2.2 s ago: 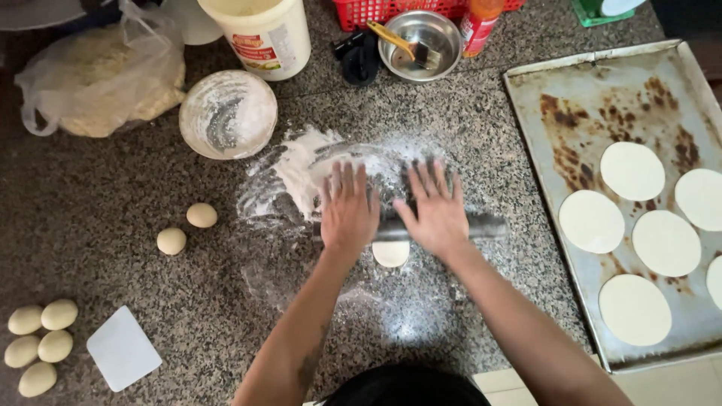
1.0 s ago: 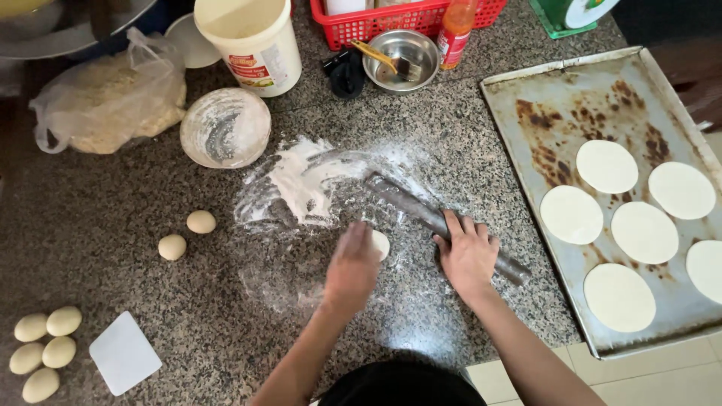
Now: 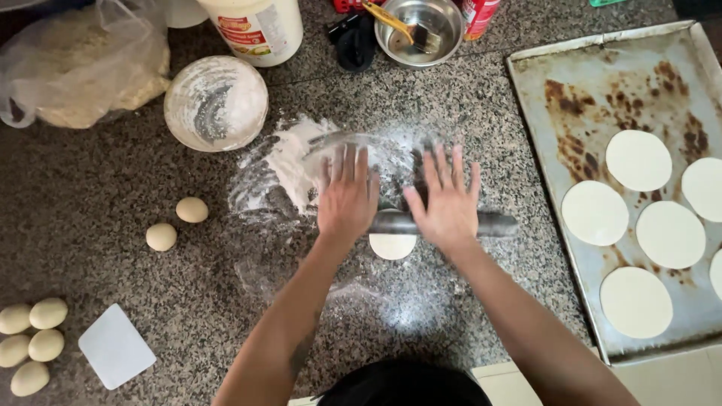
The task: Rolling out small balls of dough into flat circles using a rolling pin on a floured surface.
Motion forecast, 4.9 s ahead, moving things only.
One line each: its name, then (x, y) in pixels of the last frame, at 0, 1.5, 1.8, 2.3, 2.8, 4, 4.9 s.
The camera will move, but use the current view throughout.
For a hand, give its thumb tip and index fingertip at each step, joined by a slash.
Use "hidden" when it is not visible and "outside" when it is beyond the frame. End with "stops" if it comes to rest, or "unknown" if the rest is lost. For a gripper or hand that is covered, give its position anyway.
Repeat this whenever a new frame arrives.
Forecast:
dark metal rolling pin: (420, 223) (428, 254) (422, 220) (447, 265) (480, 226) (423, 258) (446, 240)
flat round dough disc: (391, 236) (391, 236) (391, 236) (391, 236) (418, 253) (408, 249) (408, 249)
left hand: (377, 174)/(363, 148) (389, 239)/(373, 213) (387, 167)/(375, 140) (379, 264)/(387, 240) (417, 244)/(411, 239) (367, 288)/(383, 249) (367, 253)/(374, 220)
right hand: (403, 186)/(426, 154) (414, 252)/(424, 219) (409, 176)/(432, 140) (436, 275)/(432, 247) (470, 242)/(486, 214) (411, 274)/(411, 239) (439, 256)/(446, 228)

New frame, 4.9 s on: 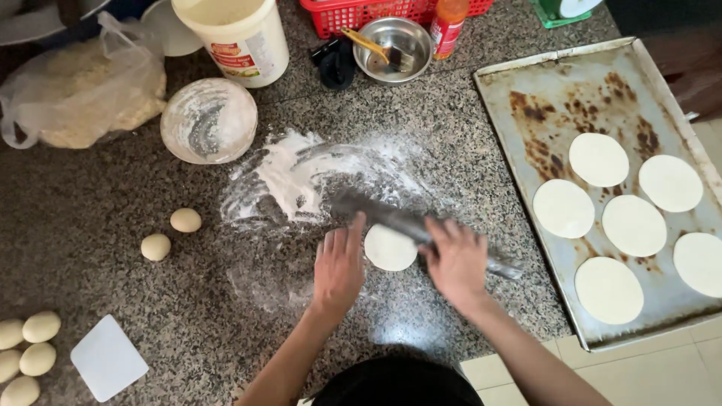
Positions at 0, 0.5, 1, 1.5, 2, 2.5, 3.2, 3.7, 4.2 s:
dark metal rolling pin: (426, 233) (405, 220) (417, 267) (466, 228) (415, 262) (403, 214) (458, 227) (448, 219) (408, 243)
left hand: (354, 249)/(359, 218) (368, 172)/(349, 144) (372, 296)/(382, 262) (398, 244)/(394, 236) (374, 268)/(366, 239) (367, 164)/(354, 137) (381, 239)/(372, 206) (372, 246)/(365, 237) (374, 214)/(363, 191)
right hand: (420, 248)/(425, 222) (394, 178)/(413, 152) (416, 279)/(403, 250) (457, 245)/(471, 220) (415, 279)/(408, 252) (395, 169)/(416, 138) (453, 239)/(466, 217) (441, 238)/(453, 212) (398, 223)/(407, 196)

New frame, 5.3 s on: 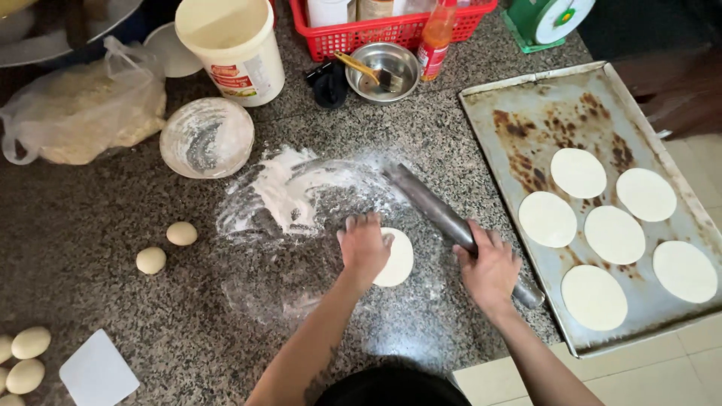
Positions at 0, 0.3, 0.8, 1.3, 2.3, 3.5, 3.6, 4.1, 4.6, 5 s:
dark metal rolling pin: (464, 235) (456, 228) (406, 258) (401, 258) (438, 228) (426, 269) (446, 254) (458, 228) (404, 263) (400, 253)
flat round dough disc: (388, 257) (400, 251) (384, 244) (384, 244) (385, 250) (387, 249) (387, 249) (400, 251) (379, 240) (379, 240)
left hand: (393, 239)/(377, 222) (390, 247)/(383, 244) (370, 241)/(358, 223) (368, 258)/(362, 230) (359, 253)/(353, 237) (366, 273)/(365, 246) (370, 251)/(364, 224) (393, 241)/(386, 241) (371, 252)/(355, 232) (366, 242)/(358, 221)
right hand: (455, 250)/(469, 225) (447, 242)/(460, 216) (396, 251)/(402, 228) (384, 263)/(400, 229) (432, 242)/(439, 219) (426, 280)/(421, 257) (444, 266)/(450, 242) (450, 243)/(464, 221) (396, 262)/(400, 236) (390, 243)/(402, 212)

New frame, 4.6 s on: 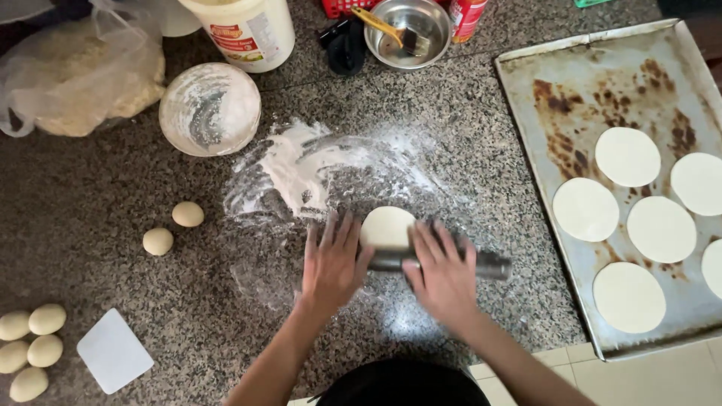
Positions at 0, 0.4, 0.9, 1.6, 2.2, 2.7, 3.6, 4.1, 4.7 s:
dark metal rolling pin: (413, 262) (409, 252) (405, 241) (489, 233) (427, 271) (420, 227) (434, 278) (484, 230) (420, 269)
flat round dough disc: (388, 237) (388, 237) (388, 237) (396, 254) (401, 238) (401, 238) (401, 238) (407, 257) (393, 238)
left hand: (378, 250)/(361, 224) (372, 238)/(365, 213) (372, 227)/(363, 198) (396, 234)/(380, 214) (373, 273)/(368, 243) (380, 179)/(368, 153) (373, 273)/(384, 257) (427, 248)/(416, 236) (370, 270)/(360, 240)
right hand: (404, 261)/(410, 231) (399, 241)/(414, 205) (387, 226)/(412, 185) (479, 252)/(496, 224) (419, 284)/(415, 258) (415, 182)/(439, 151) (427, 285)/(419, 254) (474, 245)/(493, 221) (411, 277)/(409, 248)

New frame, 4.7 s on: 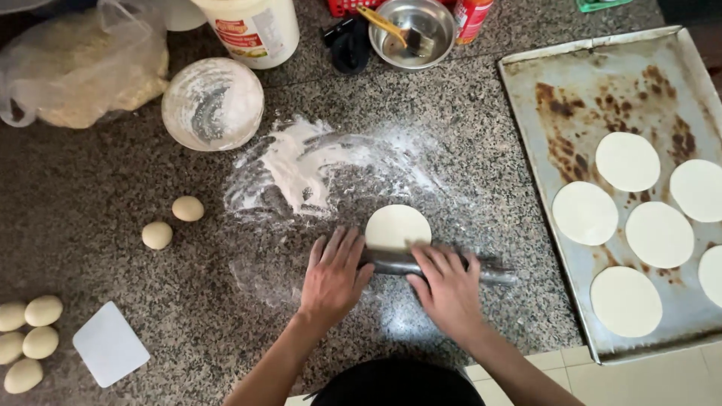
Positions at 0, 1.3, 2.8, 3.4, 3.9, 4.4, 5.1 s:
dark metal rolling pin: (420, 265) (433, 259) (410, 234) (413, 255) (482, 231) (454, 218) (410, 225)
left hand: (370, 265)/(360, 236) (360, 259)/(364, 229) (375, 201)/(365, 170) (381, 258)/(376, 225) (390, 224)/(380, 195) (362, 237)/(357, 216) (378, 181)/(365, 157)
right hand: (411, 272)/(409, 244) (421, 265)/(415, 237) (406, 211)/(424, 179) (395, 260)/(408, 219) (468, 246)/(488, 220) (443, 232)/(457, 207) (406, 188)/(425, 159)

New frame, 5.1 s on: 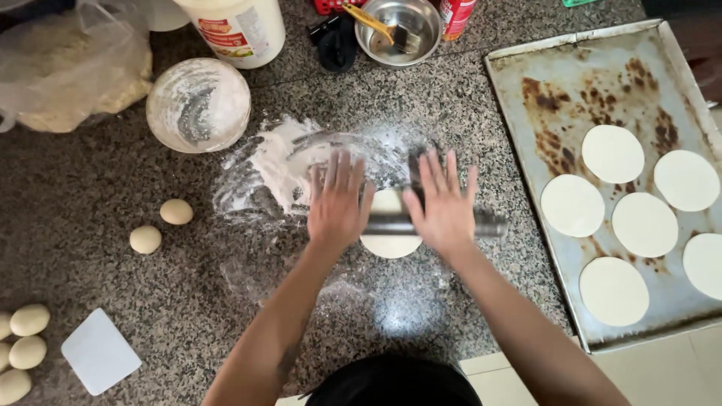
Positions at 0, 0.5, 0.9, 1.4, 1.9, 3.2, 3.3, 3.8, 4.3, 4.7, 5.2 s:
dark metal rolling pin: (407, 226) (412, 228) (435, 262) (484, 229) (411, 271) (432, 264) (452, 242) (488, 218) (417, 265) (411, 232) (461, 236)
flat round dough disc: (390, 223) (390, 223) (390, 223) (401, 251) (393, 237) (393, 237) (393, 237) (418, 238) (397, 234) stops
left hand: (374, 182)/(361, 157) (382, 190)/(366, 158) (365, 261)/(369, 237) (423, 245)/(410, 235) (367, 276)/(360, 245) (359, 270)/(365, 241) (370, 245)/(361, 213) (426, 235)/(416, 232) (373, 261)/(363, 233) (373, 187)/(363, 155) (378, 235)/(370, 202)
right hand: (402, 188)/(421, 158) (399, 194)/(422, 158) (429, 269)/(425, 247) (473, 245)/(492, 220) (409, 284)/(403, 257) (426, 269)/(416, 243) (445, 254)/(451, 228) (476, 233)/(495, 207) (405, 276)/(408, 246) (403, 199)/(423, 168) (452, 252)/(462, 226)

